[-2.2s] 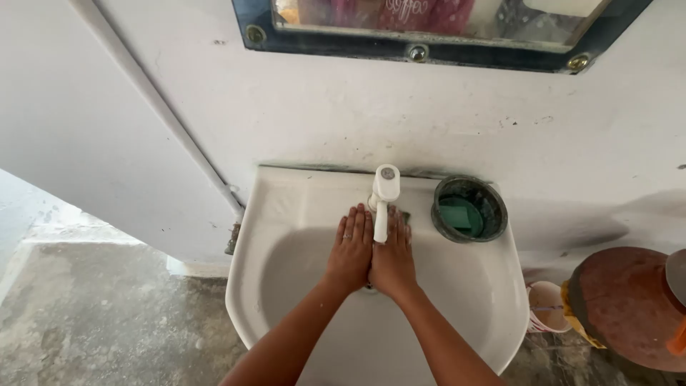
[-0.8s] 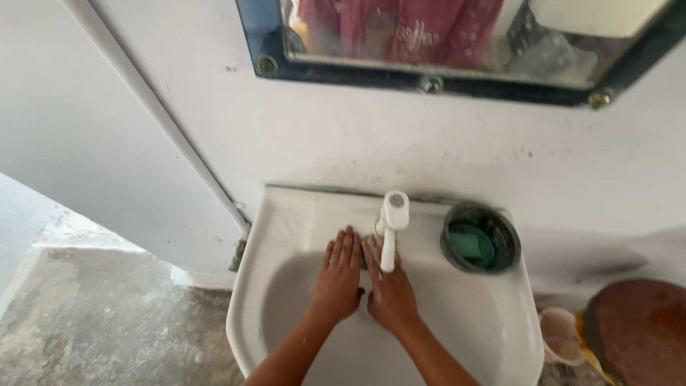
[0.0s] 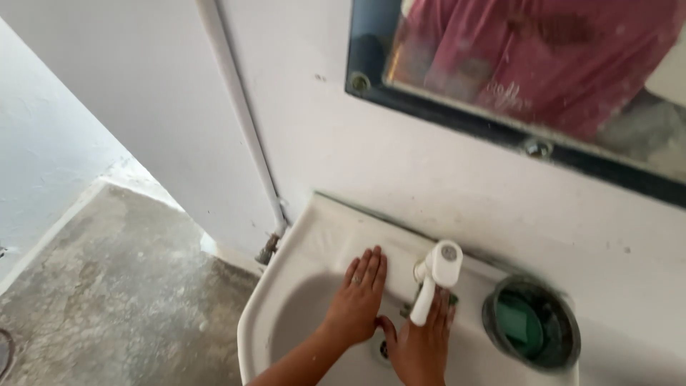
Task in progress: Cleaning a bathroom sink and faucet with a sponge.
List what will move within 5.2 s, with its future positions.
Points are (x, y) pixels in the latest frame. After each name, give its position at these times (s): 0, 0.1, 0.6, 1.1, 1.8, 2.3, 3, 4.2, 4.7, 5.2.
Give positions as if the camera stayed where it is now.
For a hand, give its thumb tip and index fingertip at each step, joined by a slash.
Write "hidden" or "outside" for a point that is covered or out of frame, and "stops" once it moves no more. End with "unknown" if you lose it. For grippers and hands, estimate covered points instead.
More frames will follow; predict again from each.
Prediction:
green scouring sponge: (433, 306) (431, 300) (448, 292) (458, 292) (457, 305) (456, 302) (453, 296) (461, 289) (462, 294) (461, 300)
left hand: (384, 321)/(380, 256) (383, 314)/(380, 252) (369, 312)/(377, 248) (367, 308)/(378, 257) (376, 305)/(379, 252) (375, 305)/(380, 251) (380, 306)/(386, 254) (379, 310)/(392, 257) stops
right hand: (379, 320)/(431, 282) (378, 315)/(428, 281) (399, 304)/(447, 282) (394, 306)/(442, 277) (396, 321)/(432, 292) (394, 316)/(442, 283) (390, 310)/(437, 272) (419, 303)/(441, 264) (421, 307)/(441, 271) (425, 308)/(440, 275)

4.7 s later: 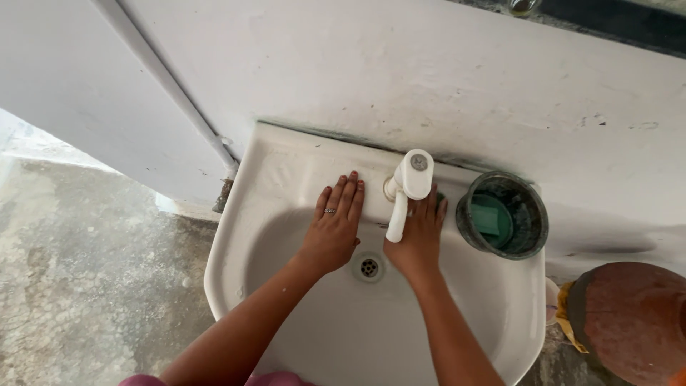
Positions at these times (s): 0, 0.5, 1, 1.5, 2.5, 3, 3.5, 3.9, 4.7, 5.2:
green scouring sponge: (433, 203) (433, 208) (422, 209) (429, 199) (428, 205) (434, 193) (431, 195) (431, 194) (366, 174) (358, 187)
left hand: (357, 239)/(358, 183) (357, 239)/(359, 183) (357, 242)/(360, 186) (355, 249)/(360, 195) (357, 252)/(361, 197) (357, 254)/(362, 200) (359, 250)/(363, 196) (361, 247)/(365, 193) (333, 212)/(339, 174) (334, 229)/(322, 176)
right hand: (395, 226)/(409, 184) (400, 226)/(409, 190) (406, 224)/(411, 195) (393, 229)/(406, 196) (400, 225)/(402, 202) (407, 211)/(422, 187) (401, 221)/(414, 196) (401, 218)/(412, 192) (343, 204)/(354, 167) (357, 214)/(368, 170)

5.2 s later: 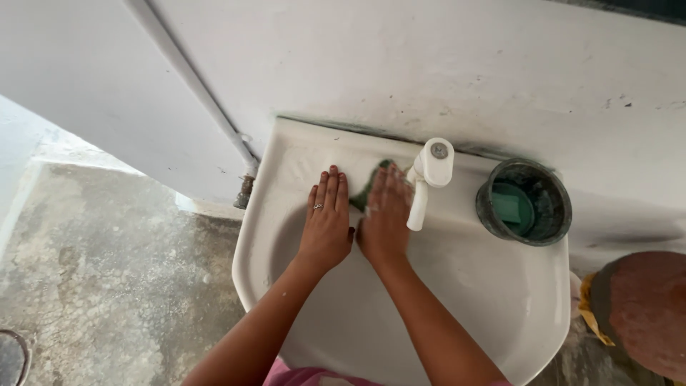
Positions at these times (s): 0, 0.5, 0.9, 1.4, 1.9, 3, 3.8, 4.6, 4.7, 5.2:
green scouring sponge: (374, 186) (375, 192) (401, 214) (441, 203) (462, 199) (439, 190) (442, 180) (421, 166) (422, 164) (417, 176)
left hand: (349, 227)/(338, 175) (338, 237)/(337, 184) (337, 236)/(341, 186) (378, 230)/(398, 189) (389, 237)/(390, 189) (395, 186)/(404, 167) (394, 186)/(401, 165) (391, 182)/(411, 160) (392, 180)/(408, 159) (378, 184)/(404, 168)
right hand: (373, 213)/(383, 169) (377, 212)/(385, 173) (395, 231)/(403, 191) (402, 218)/(430, 181) (458, 206)/(467, 191) (444, 176)/(428, 173) (448, 166)/(428, 159) (415, 177)/(425, 144) (415, 176)/(426, 141) (412, 188)/(423, 153)

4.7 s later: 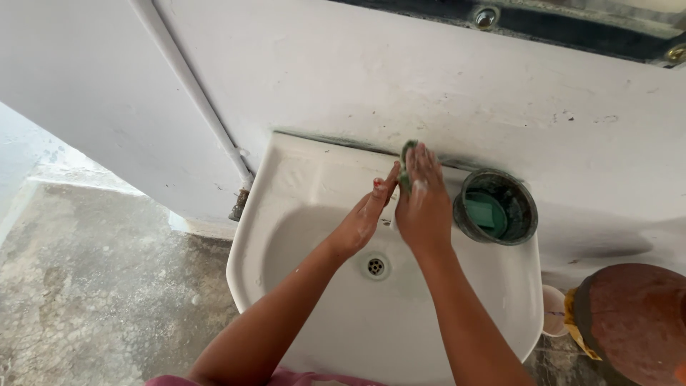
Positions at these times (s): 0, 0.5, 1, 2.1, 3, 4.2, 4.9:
green scouring sponge: (409, 168) (406, 179) (400, 186) (407, 157) (393, 162) (402, 150) (449, 191)
left hand: (382, 183)/(397, 165) (369, 185)/(394, 173) (362, 186)/(388, 177) (369, 185)/(395, 172) (352, 184)/(380, 175) (349, 181)/(374, 172) (349, 182)/(380, 177)
right hand: (404, 180)/(412, 148) (402, 191)/(410, 158) (396, 203)/(402, 169) (402, 165)/(410, 139) (387, 170)/(393, 142) (388, 163)/(396, 139) (461, 186)/(442, 187)

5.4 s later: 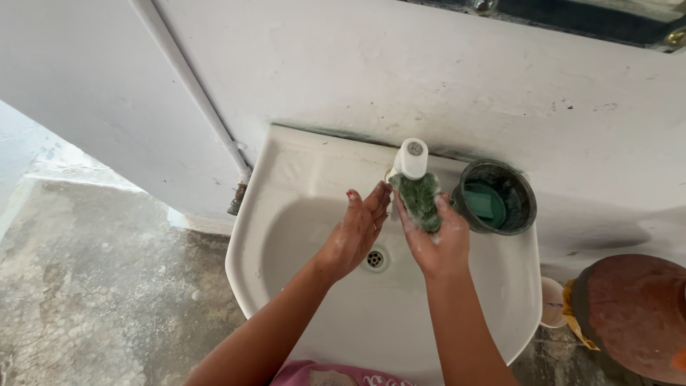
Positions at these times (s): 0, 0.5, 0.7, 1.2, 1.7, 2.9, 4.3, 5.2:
green scouring sponge: (417, 199) (403, 199) (417, 198) (410, 194) (404, 189) (406, 182) (403, 189) (395, 203)
left hand: (351, 191)/(383, 184) (352, 191)/(388, 185) (352, 186)/(385, 180) (350, 177)/(389, 174) (353, 172)/(386, 171) (355, 171)/(390, 173) (360, 168)/(400, 168) (351, 188)/(386, 193)
right hand: (438, 197)/(436, 189) (422, 192)/(412, 185) (442, 181)/(425, 174) (417, 184)/(411, 180) (404, 186)/(401, 176) (413, 178)/(413, 166) (401, 187)/(413, 155) (396, 212)/(406, 179)

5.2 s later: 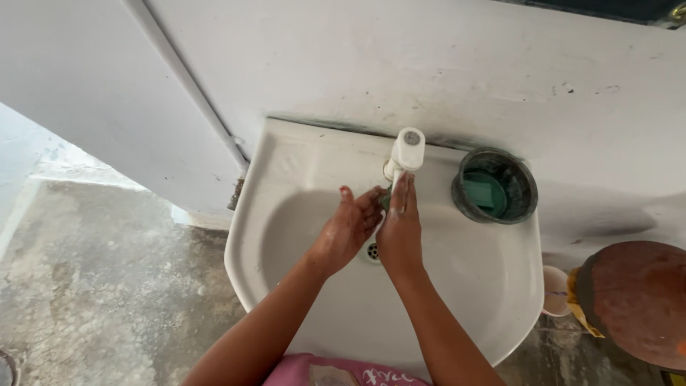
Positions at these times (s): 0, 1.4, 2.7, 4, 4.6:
green scouring sponge: (390, 199) (397, 185) (403, 185) (408, 185) (404, 205)
left hand: (344, 186)/(381, 190) (396, 200)/(394, 178) (394, 177)/(391, 192) (394, 175)/(392, 193) (400, 216)/(399, 209)
right hand: (392, 209)/(400, 174) (403, 210)/(414, 179) (422, 189)/(423, 180) (433, 185)/(430, 179) (404, 205)/(408, 191)

